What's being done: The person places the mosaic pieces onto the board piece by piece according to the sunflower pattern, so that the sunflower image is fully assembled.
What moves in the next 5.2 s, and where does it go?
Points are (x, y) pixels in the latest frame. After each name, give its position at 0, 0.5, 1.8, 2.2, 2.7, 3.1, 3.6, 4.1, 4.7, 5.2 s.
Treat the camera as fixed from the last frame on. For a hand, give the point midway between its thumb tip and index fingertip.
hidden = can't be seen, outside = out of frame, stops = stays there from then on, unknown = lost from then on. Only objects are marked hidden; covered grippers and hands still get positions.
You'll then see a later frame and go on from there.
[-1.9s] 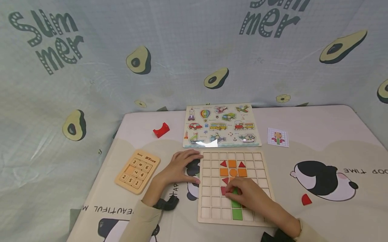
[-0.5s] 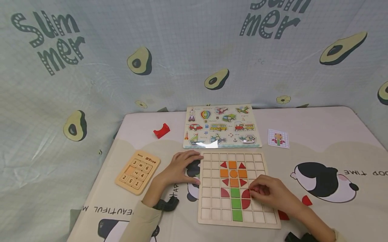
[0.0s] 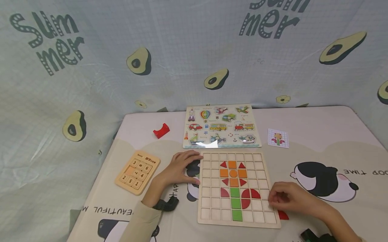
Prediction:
red quarter-circle mosaic piece: (283, 215) (282, 214) (281, 200) (278, 196) (264, 198) (251, 201) (235, 203) (228, 205) stops
right hand: (267, 205) (277, 211) (275, 202) (271, 197) (256, 200) (243, 204) (228, 207) (224, 209) (223, 206) (221, 208)

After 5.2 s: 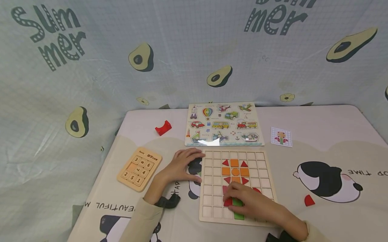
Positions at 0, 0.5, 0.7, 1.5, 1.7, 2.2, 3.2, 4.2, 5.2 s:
red quarter-circle mosaic piece: (309, 200) (309, 200) (309, 200) (309, 200) (309, 200) (309, 200) (309, 200) (309, 200) (295, 197)
right hand: (222, 207) (224, 201) (224, 197) (226, 199) (225, 199) (227, 196) (243, 194) (289, 194) (290, 198)

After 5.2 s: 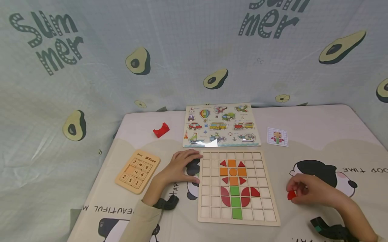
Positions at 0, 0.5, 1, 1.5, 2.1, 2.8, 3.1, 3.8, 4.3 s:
red quarter-circle mosaic piece: (292, 195) (286, 191) (281, 187) (269, 188) (245, 192) (223, 195) (218, 192) stops
right hand: (287, 196) (282, 193) (278, 190) (263, 192) (240, 195) (218, 198) (213, 195) stops

